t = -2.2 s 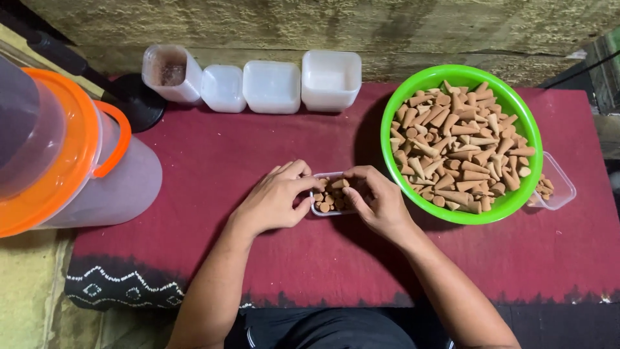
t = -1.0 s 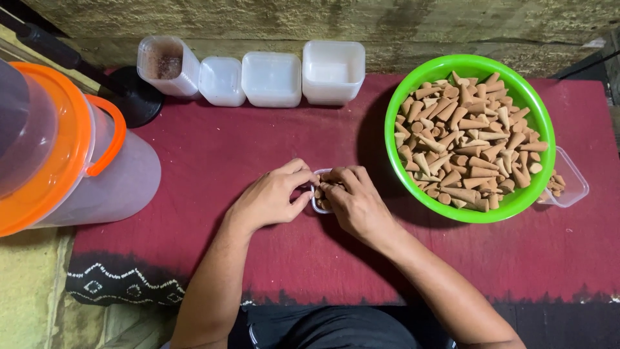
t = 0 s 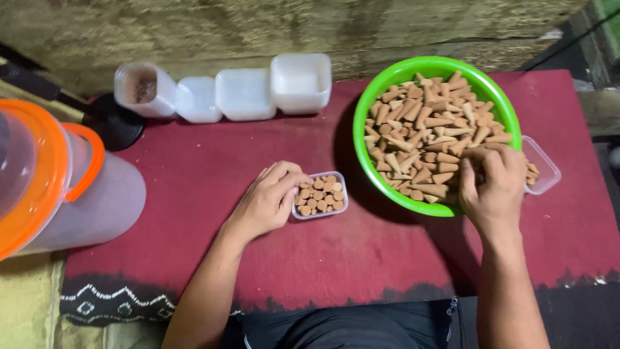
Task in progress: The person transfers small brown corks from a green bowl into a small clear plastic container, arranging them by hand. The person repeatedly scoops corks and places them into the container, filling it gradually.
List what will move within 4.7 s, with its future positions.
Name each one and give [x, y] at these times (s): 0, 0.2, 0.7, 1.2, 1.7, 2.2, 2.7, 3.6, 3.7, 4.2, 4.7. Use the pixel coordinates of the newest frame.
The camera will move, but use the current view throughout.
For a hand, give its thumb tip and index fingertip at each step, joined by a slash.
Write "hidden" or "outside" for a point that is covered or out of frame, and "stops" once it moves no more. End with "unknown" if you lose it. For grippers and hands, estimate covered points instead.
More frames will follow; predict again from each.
pale tan cork cone: hidden hidden hidden [351, 183] [324, 211] [323, 205] [321, 208] [316, 209] stops
left hand: [290, 191]/[308, 183] [334, 184]/[341, 183] [407, 168]/[402, 168] [345, 187]/[342, 177] [311, 209]/[315, 168] [316, 207]/[324, 171] [317, 206]/[324, 172] [316, 201]/[325, 171] [314, 199]/[324, 171] [297, 184]/[304, 168] [293, 185]/[310, 179]
right hand: [470, 159]/[468, 155] [471, 162]/[468, 155] [466, 162]/[466, 156] [370, 197]/[372, 169] [328, 218]/[323, 206] [327, 211]/[320, 212] [320, 214]/[318, 214] [319, 219]/[317, 213] [323, 224]/[318, 218] [331, 222]/[325, 210] [420, 197]/[411, 188]

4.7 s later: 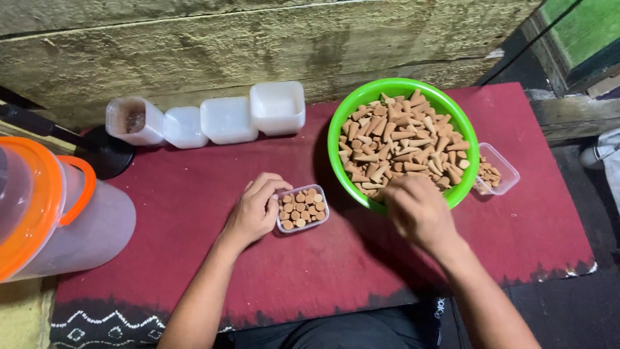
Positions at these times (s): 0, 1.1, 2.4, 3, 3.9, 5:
left hand: [274, 196]/[289, 190] [360, 166]/[368, 138] [276, 215]/[287, 190] [277, 212]/[288, 195] [272, 214]/[280, 189] [283, 228]/[286, 213]
right hand: [390, 200]/[382, 193] [421, 163]/[425, 146] [282, 217]/[281, 215] [279, 220]/[284, 219] [283, 217]/[286, 219] [296, 226]/[297, 215]

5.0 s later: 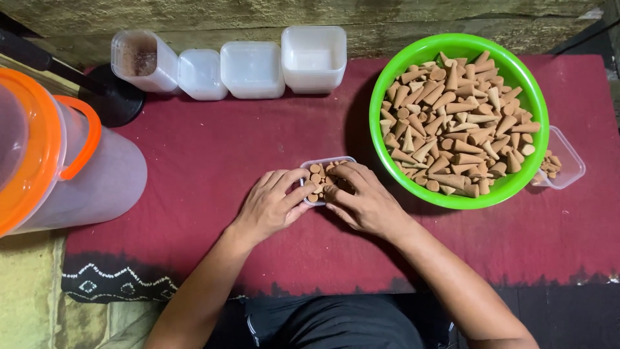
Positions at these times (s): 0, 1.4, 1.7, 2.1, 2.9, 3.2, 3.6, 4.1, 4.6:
left hand: [309, 203]/[315, 187] [302, 205]/[307, 181] [302, 207]/[305, 186] [301, 203]/[304, 186] [323, 207]/[316, 192] [322, 207]/[317, 195] [319, 209]/[318, 199] [316, 206]/[318, 200] [317, 210]/[308, 184]
right hand: [327, 204]/[328, 192] [315, 195]/[317, 186] [312, 195]/[313, 185] [327, 180]/[321, 169] [328, 177]/[326, 162] [327, 176]/[326, 164] [316, 181]/[318, 168] [316, 187]/[316, 186] [340, 179]/[326, 168]

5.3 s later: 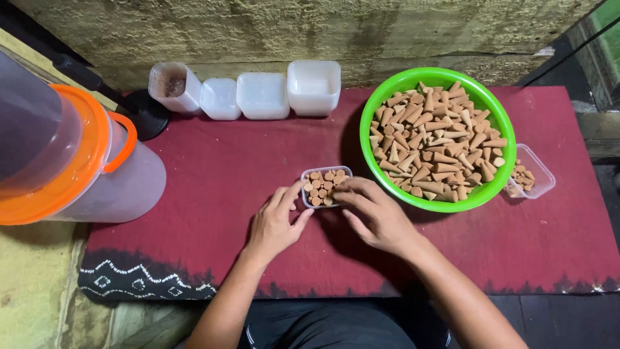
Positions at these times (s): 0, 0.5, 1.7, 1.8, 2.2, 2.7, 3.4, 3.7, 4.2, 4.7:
small tan cork cone: hidden hidden hidden hidden hidden hidden hidden hidden [347, 180] [308, 194]
left hand: [310, 212]/[305, 182] [327, 216]/[335, 191] [322, 206]/[332, 183] [322, 206]/[332, 179] [318, 206]/[332, 173] [307, 206]/[318, 175] [312, 223]/[312, 158] [305, 189]/[311, 156] [312, 213]/[320, 163] [315, 209]/[319, 166]
right hand: [346, 213]/[334, 197] [425, 189]/[416, 183] [350, 198]/[345, 181] [347, 199]/[342, 176] [344, 199]/[336, 176] [347, 205]/[341, 173] [396, 194]/[391, 184] [397, 166]/[398, 159] [342, 191]/[349, 169] [304, 206]/[313, 197]

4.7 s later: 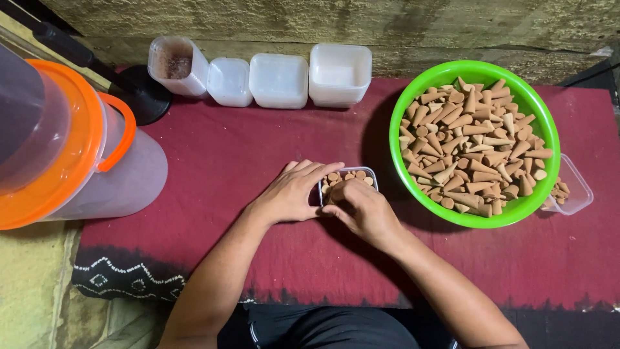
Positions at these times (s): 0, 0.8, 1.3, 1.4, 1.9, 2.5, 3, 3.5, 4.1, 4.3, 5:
left hand: [334, 214]/[340, 166] [325, 214]/[341, 168] [332, 224]/[343, 163] [333, 223]/[343, 165] [380, 187]/[391, 170] [414, 131]/[414, 94] [415, 133]/[415, 94] [405, 136]/[402, 95] [408, 136]/[405, 95] [409, 138]/[405, 97] [376, 140]/[378, 108]
right hand: [322, 210]/[332, 201] [321, 204]/[327, 204] [471, 163]/[478, 156] [463, 166]/[469, 159] [446, 185]/[442, 168] [424, 190]/[412, 164] [421, 183]/[409, 164] [466, 138]/[467, 102] [462, 170]/[468, 155] [468, 179]/[470, 163] [446, 169]/[450, 163]

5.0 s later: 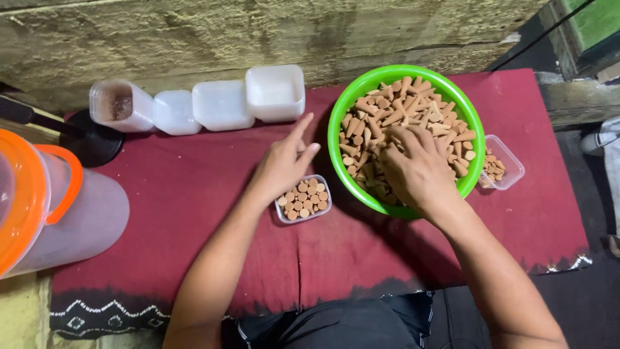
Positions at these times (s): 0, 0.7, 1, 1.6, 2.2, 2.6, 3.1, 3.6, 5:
left hand: [316, 150]/[314, 119] [272, 171]/[281, 162] [278, 182]/[284, 175] [303, 227]/[305, 207] [304, 222]/[298, 208] [303, 223]/[298, 208] [304, 224]/[300, 208] [303, 225]/[305, 209] [352, 168]/[364, 165]
right hand: [385, 166]/[387, 160] [313, 210]/[312, 203] [321, 214]/[319, 210] [321, 215]/[315, 205] [322, 213]/[315, 208] [321, 216]/[316, 210] [325, 216]/[315, 208] [327, 224]/[314, 208] [360, 168]/[354, 136]

